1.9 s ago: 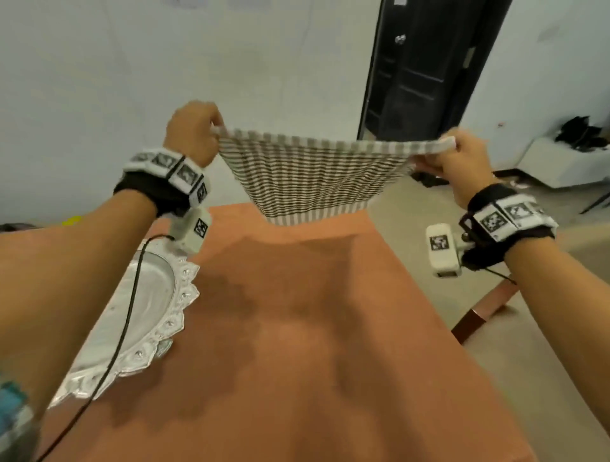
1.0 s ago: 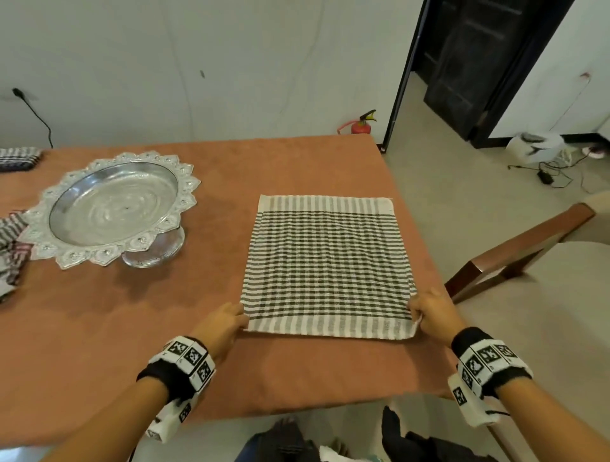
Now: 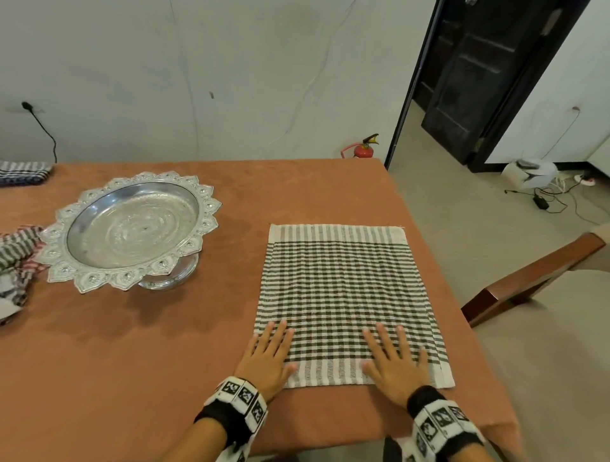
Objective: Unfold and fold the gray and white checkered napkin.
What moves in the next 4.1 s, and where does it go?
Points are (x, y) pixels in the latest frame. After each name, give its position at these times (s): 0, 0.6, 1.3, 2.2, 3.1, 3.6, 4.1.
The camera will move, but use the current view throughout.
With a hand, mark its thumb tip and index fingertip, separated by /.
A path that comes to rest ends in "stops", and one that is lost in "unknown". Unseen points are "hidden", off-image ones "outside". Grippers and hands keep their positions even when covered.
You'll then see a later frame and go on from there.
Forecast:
gray and white checkered napkin: (345, 300) (341, 301) (345, 299) (344, 286) (336, 301) (339, 300) (350, 305)
left hand: (287, 359)/(280, 334) (282, 319)/(283, 293) (311, 258)/(307, 239) (295, 235)/(285, 218) (279, 292)/(274, 270) (275, 334)/(267, 306) (265, 367)/(263, 334)
right hand: (360, 359)/(368, 330) (362, 324)/(368, 302) (377, 261)/(374, 238) (383, 237)/(390, 224) (404, 315)/(416, 297) (414, 364)/(429, 341) (419, 370)/(436, 362)

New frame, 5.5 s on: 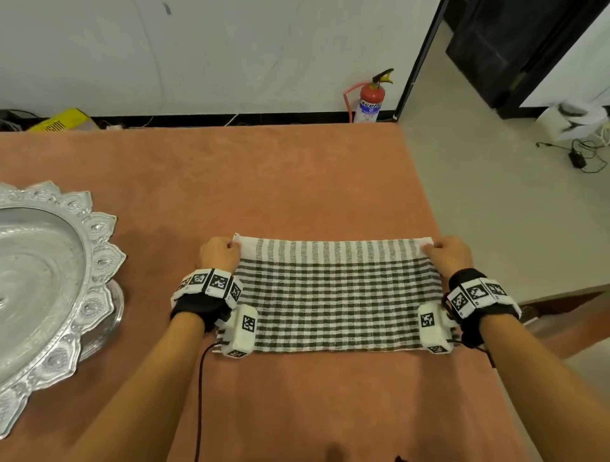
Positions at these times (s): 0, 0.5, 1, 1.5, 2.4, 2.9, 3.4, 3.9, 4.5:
gray and white checkered napkin: (334, 297) (338, 297) (338, 299) (340, 309) (338, 306) (337, 305) (341, 307) (330, 305) (314, 303)
left hand: (231, 241)/(230, 259) (231, 305)/(218, 288) (213, 344)/(210, 321) (207, 354)/(215, 340) (299, 348)/(285, 311) (316, 302)/(311, 270) (325, 304)/(317, 270) (372, 315)/(389, 290) (397, 268)/(406, 274)
right hand: (425, 246)/(428, 260) (432, 306)/(441, 290) (439, 346)/(444, 322) (468, 351)/(465, 339) (343, 348)/(340, 314) (334, 300)/(332, 267) (366, 293)/(377, 261) (434, 343)/(455, 338) (419, 352)/(436, 359)

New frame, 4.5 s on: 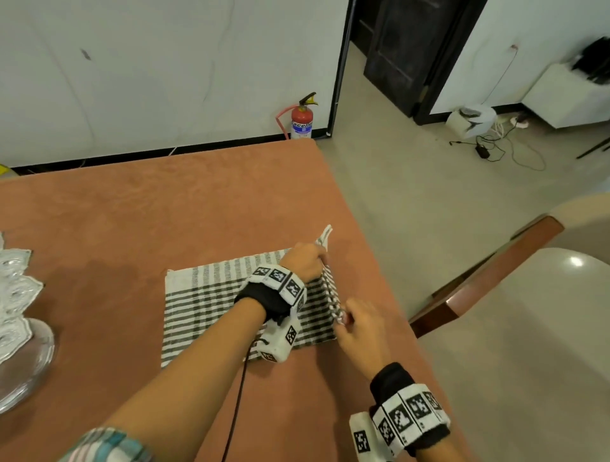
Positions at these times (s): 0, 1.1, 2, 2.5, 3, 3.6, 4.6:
gray and white checkered napkin: (243, 300) (217, 316) (220, 316) (218, 315) (217, 312) (240, 400) (231, 377)
left hand: (315, 256)/(326, 261) (153, 312)/(166, 285) (197, 316)/(191, 286) (184, 401)/(183, 371) (162, 417)/(178, 390) (187, 425)/(192, 425) (218, 400)/(210, 358)
right hand: (339, 323)/(347, 323) (181, 375)/(175, 373) (214, 308)/(212, 279) (263, 359)/(244, 331) (266, 335)/(254, 326) (303, 377)/(297, 396) (250, 392)/(236, 355)

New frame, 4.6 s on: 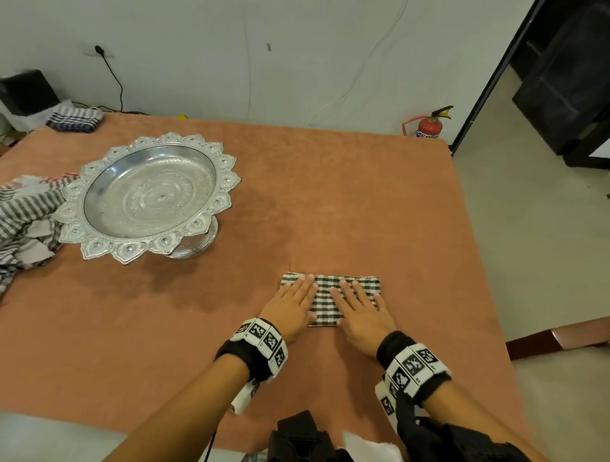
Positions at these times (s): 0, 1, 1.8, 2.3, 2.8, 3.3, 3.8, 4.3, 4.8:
gray and white checkered napkin: (327, 299) (335, 298) (292, 303) (297, 301) (302, 302) (238, 265) outside (144, 34) (214, 112)
left hand: (313, 310)/(315, 279) (328, 309)/(327, 280) (256, 311)/(267, 284) (286, 309)/(289, 277) (278, 321)/(287, 309) (230, 273)/(235, 264) outside (131, 37)/(123, 16) (204, 113)/(203, 104)
right hand: (339, 315)/(335, 286) (355, 292)/(356, 292) (282, 292)/(289, 295) (307, 302)/(303, 273) (314, 307)/(319, 283) (241, 270)/(233, 252) (29, 3)/outside (162, 44)/(168, 43) (227, 120)/(232, 123)

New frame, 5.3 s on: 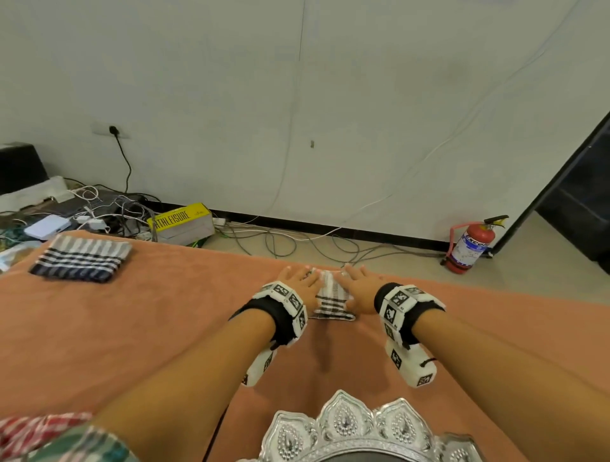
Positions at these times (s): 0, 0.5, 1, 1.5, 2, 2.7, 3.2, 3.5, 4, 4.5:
left hand: (317, 296)/(320, 273) (244, 250)/(257, 218) outside outside unknown
right hand: (345, 303)/(336, 271) (310, 253)/(313, 233) outside outside unknown

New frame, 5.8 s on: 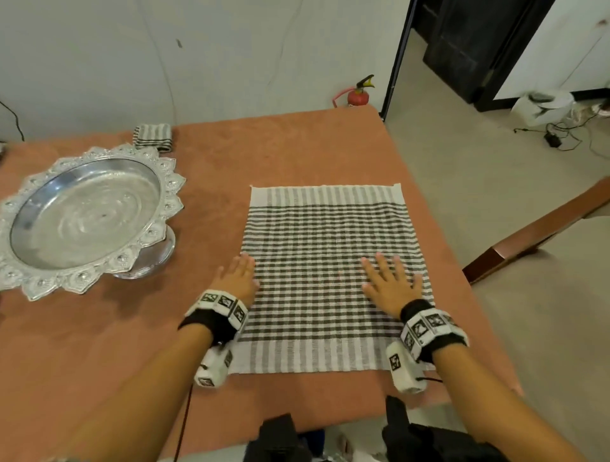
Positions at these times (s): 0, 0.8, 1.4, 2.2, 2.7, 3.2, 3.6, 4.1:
gray and white checkered napkin: (329, 274) (329, 261) (331, 257) (330, 275) (335, 279) (334, 277) (332, 256) (332, 220)
left hand: (255, 279)/(251, 257) (294, 212)/(293, 194) (297, 218)/(292, 197) (279, 300)/(268, 272) (255, 346)/(248, 318) (235, 350)/(242, 318) (224, 313)/(241, 298) (253, 186)/(256, 191)
right hand: (364, 284)/(365, 260) (344, 206)/(343, 191) (361, 211)/(362, 189) (384, 295)/(391, 269) (408, 340)/(421, 316) (420, 339)/(420, 311) (458, 318)/(440, 308) (410, 193)/(402, 200)

